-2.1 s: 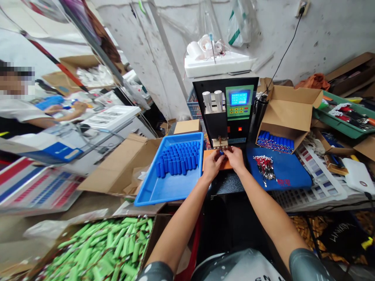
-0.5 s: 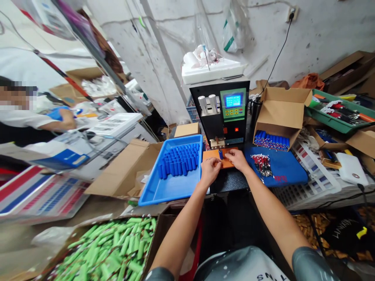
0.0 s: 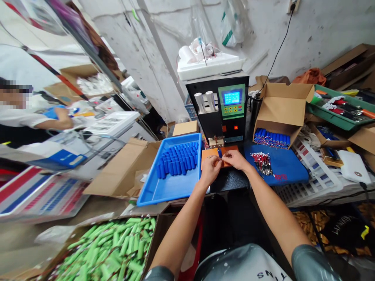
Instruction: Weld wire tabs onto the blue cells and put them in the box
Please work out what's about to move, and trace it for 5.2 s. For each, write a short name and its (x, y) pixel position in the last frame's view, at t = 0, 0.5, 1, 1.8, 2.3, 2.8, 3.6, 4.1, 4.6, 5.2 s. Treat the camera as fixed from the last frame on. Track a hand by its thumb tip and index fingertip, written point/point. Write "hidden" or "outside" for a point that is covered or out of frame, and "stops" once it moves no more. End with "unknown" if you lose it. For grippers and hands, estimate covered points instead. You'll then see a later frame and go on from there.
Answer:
blue battery cell: (220, 154) (223, 157) (217, 153) (217, 151) (218, 152) (219, 152) (218, 152) (219, 151) (265, 134) hidden
left hand: (221, 161)/(222, 162) (223, 164)/(226, 154) (221, 156)/(222, 154) (221, 156)/(222, 153) (220, 155)/(220, 149) (220, 156)/(220, 150) (220, 156)/(220, 150) (221, 157)/(220, 148) (221, 160)/(221, 153) (224, 160)/(224, 158)
right hand: (222, 158)/(223, 159) (227, 154)/(229, 157) (225, 151)/(230, 155) (225, 150)/(230, 154) (222, 147)/(225, 151) (220, 147)/(221, 151) (220, 148)/(221, 152) (219, 154)/(218, 151) (262, 134)/(262, 138) (266, 130)/(268, 132)

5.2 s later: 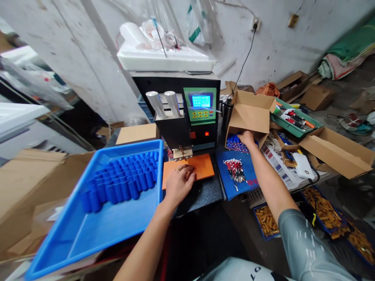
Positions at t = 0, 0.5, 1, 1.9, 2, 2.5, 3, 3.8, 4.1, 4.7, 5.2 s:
red and black wire with tabs: hidden hidden hidden hidden hidden (250, 155) (212, 174) (193, 185) (189, 187) (204, 181) (212, 177)
left hand: (194, 173)/(195, 169) (194, 174)/(195, 170) (195, 174)/(195, 170) (195, 177)/(193, 171) (194, 177)/(193, 172) (193, 177)/(194, 173) (202, 182)/(206, 177) (194, 188)/(196, 190) (176, 192)/(179, 190) (136, 193)/(128, 195) (178, 172)/(176, 170)

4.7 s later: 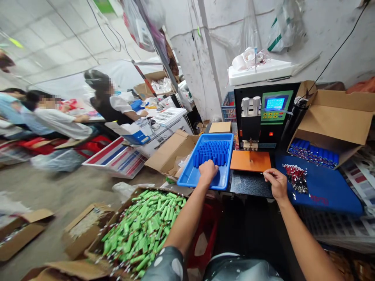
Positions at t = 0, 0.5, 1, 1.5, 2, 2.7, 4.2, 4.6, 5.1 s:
blue battery cell: hidden (242, 157) (251, 156) (251, 156) (250, 155) (250, 155) (251, 157) (252, 158) (253, 162)
red and black wire with tabs: (262, 173) (270, 173) (265, 162) (255, 154) (254, 154) (254, 153) (252, 164) (253, 163) (260, 161)
left hand: (216, 166)/(211, 166) (244, 159)/(243, 158) (253, 160)/(253, 157) (252, 160)/(253, 154) (252, 159)/(252, 154) (252, 159)/(252, 155) (250, 166)/(251, 167) (249, 167)/(251, 164) (252, 165)/(254, 158)
right hand: (264, 173)/(265, 174) (271, 172)/(271, 174) (267, 162)/(267, 163) (255, 152)/(255, 153) (254, 153)/(252, 154) (253, 153)/(252, 154) (251, 162)/(253, 164) (254, 162)/(255, 165) (260, 158)/(262, 163)

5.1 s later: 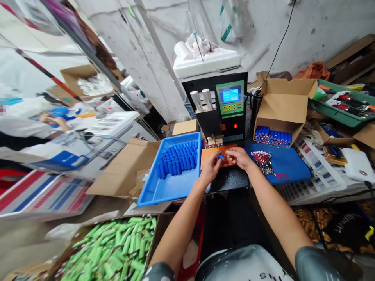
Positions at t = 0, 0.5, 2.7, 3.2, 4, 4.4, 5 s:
blue battery cell: (221, 157) (217, 152) (217, 152) (219, 152) (272, 131) hidden hidden

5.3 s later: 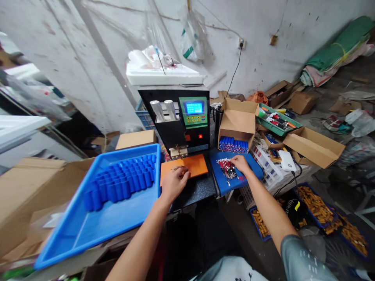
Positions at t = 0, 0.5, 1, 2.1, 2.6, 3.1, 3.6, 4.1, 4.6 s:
blue battery cell: hidden hidden hidden hidden (113, 202) (180, 180) (182, 164) stops
red and black wire with tabs: hidden (236, 155) (199, 172) (182, 172) (186, 174) (184, 176) (196, 161) (186, 158) (184, 158)
left hand: (188, 172)/(188, 172) (188, 170)/(188, 169) (195, 176)/(196, 175) (124, 189)/(120, 178) (122, 201)/(117, 198) (182, 185)/(178, 181) (187, 165)/(186, 163) (186, 165)/(186, 159) (185, 164)/(186, 158)
right hand: (230, 159)/(231, 162) (235, 149)/(237, 152) (200, 165)/(202, 167) (181, 174)/(186, 176) (185, 174)/(188, 177) (183, 178)/(186, 183) (196, 159)/(198, 162) (186, 156)/(188, 161) (183, 157)/(184, 160)

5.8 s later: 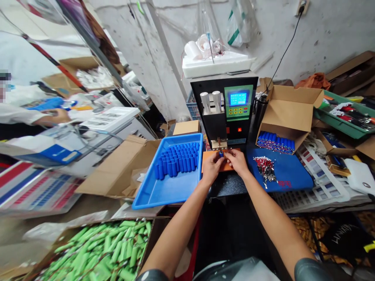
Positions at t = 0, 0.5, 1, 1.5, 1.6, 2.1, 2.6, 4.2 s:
red and black wire with tabs: (224, 152) (225, 158) (224, 160) (229, 158) (229, 157) (229, 155) (228, 153) (223, 152)
left hand: (224, 157)/(225, 152) (218, 162)/(219, 161) (221, 165)/(222, 165) (222, 168)/(228, 157) (222, 168)/(227, 156) (225, 159)/(223, 161) (224, 160)/(224, 157) (222, 159)/(223, 156)
right hand: (224, 152)/(225, 155) (224, 154)/(228, 160) (223, 160)/(225, 161) (229, 155)/(231, 160) (229, 154)/(232, 160) (229, 153)/(232, 158) (226, 149)/(229, 156) (222, 152)/(222, 153)

